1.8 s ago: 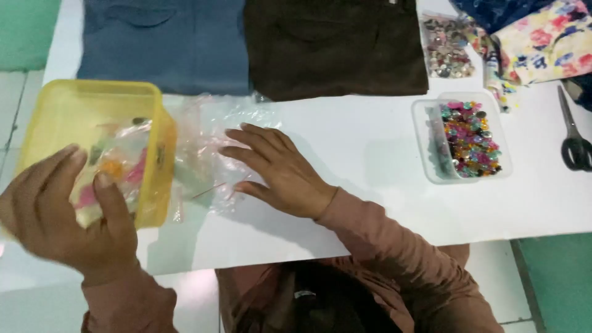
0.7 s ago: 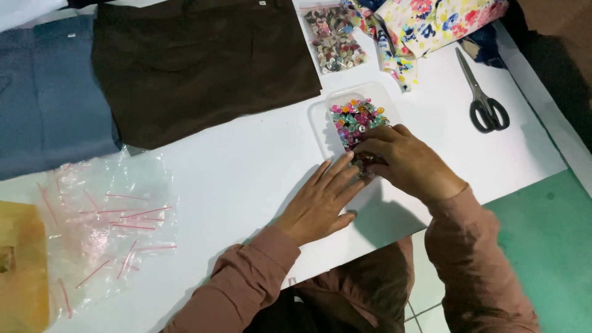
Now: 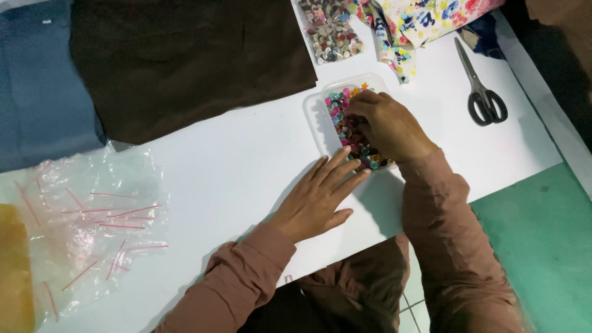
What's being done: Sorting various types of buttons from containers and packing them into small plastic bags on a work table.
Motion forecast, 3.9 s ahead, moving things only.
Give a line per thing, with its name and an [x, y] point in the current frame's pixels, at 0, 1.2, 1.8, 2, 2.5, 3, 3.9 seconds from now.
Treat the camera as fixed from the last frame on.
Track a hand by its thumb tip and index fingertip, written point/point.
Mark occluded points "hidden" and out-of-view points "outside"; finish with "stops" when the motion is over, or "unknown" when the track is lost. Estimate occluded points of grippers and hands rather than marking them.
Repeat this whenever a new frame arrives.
left hand: [351, 209]/[368, 172] [353, 210]/[368, 173] [352, 209]/[364, 175] [353, 210]/[365, 174] [356, 193]/[364, 160] [345, 144]/[350, 159] [349, 142]/[344, 134]
right hand: [360, 127]/[346, 111] [361, 138]/[352, 129] [357, 130]/[345, 117] [363, 129]/[355, 119] [377, 135]/[373, 125] [375, 148]/[370, 144] [376, 142]/[374, 129]

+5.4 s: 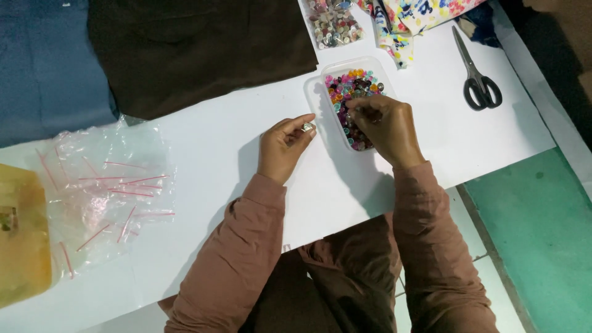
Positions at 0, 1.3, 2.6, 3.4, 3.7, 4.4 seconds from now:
round silver button: [306, 127] [250, 129] stops
left hand: [313, 133]/[312, 117] [352, 156]/[345, 115] [349, 155]/[345, 118] stops
right hand: [353, 116]/[349, 107] [369, 113]/[357, 103] [359, 102]/[353, 90] [370, 87]/[366, 85] [369, 91]/[365, 89] [353, 105]/[348, 100]

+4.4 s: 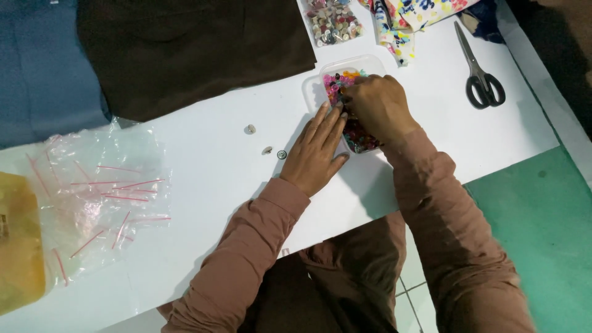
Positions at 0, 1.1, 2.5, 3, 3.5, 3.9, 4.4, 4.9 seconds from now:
left hand: [348, 154]/[346, 117] [249, 134]/[264, 112] [340, 168]/[352, 148] [312, 146]/[316, 122] [347, 179]/[360, 153] stops
right hand: [354, 102]/[349, 97] [269, 142]/[265, 137] [346, 120]/[342, 105] [379, 92]/[365, 85] [337, 106]/[331, 91] [356, 107]/[351, 96] [346, 115]/[342, 101] [352, 97]/[347, 91]

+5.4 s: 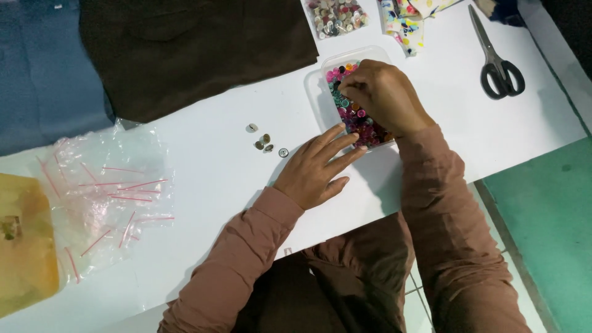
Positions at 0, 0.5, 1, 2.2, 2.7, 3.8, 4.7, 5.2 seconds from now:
right hand: [344, 88]/[340, 88] [362, 84]/[356, 93] [358, 108]/[358, 103] [360, 102]/[361, 98] [354, 93]/[353, 85] [358, 95]/[356, 85] [374, 72]/[373, 82] [348, 74]/[345, 82]

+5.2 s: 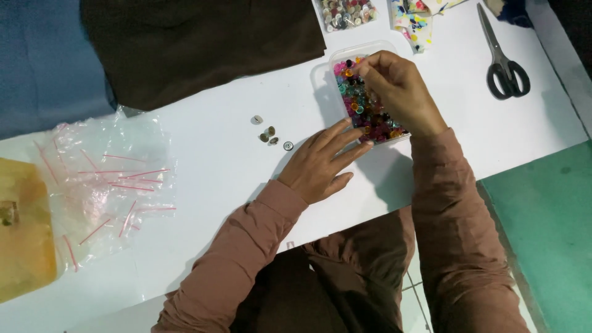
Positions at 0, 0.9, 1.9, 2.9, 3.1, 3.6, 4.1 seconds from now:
patterned silver button: hidden hidden hidden hidden [319, 96] [243, 136] [243, 136]
left hand: [351, 171]/[370, 144] [371, 99]/[373, 99] [367, 102]/[371, 88] [377, 96]/[376, 95] [319, 97]/[322, 95] [234, 125]/[240, 113] [247, 134]/[237, 101]
right hand: [361, 67]/[358, 75] [403, 117]/[398, 100] [401, 120]/[398, 114] [403, 123]/[403, 106] [392, 120]/[393, 109] [253, 141]/[239, 113] [267, 118]/[251, 105]

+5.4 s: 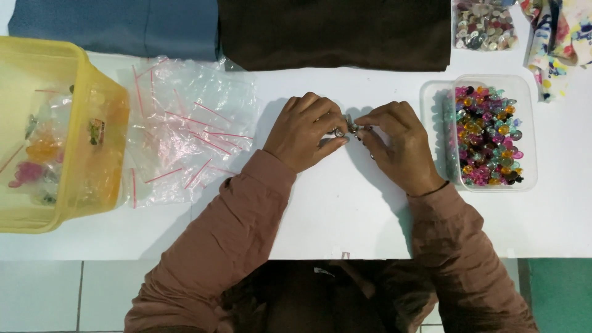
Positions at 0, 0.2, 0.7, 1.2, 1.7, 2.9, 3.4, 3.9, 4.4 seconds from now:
left hand: [343, 140]/[340, 132] [342, 135]/[353, 112] [342, 130]/[346, 128] [340, 131]/[345, 127] [341, 134]/[349, 128] [334, 131]/[339, 118] [349, 149]/[351, 114] [346, 141]/[347, 117] [344, 142]/[346, 116]
right hand: [362, 127]/[358, 121] [354, 138]/[351, 127] [353, 133]/[350, 133] [353, 132]/[351, 136] [363, 131]/[359, 129] [369, 140]/[370, 134] [374, 127]/[373, 118] [367, 126]/[367, 120] [366, 122]/[363, 123]

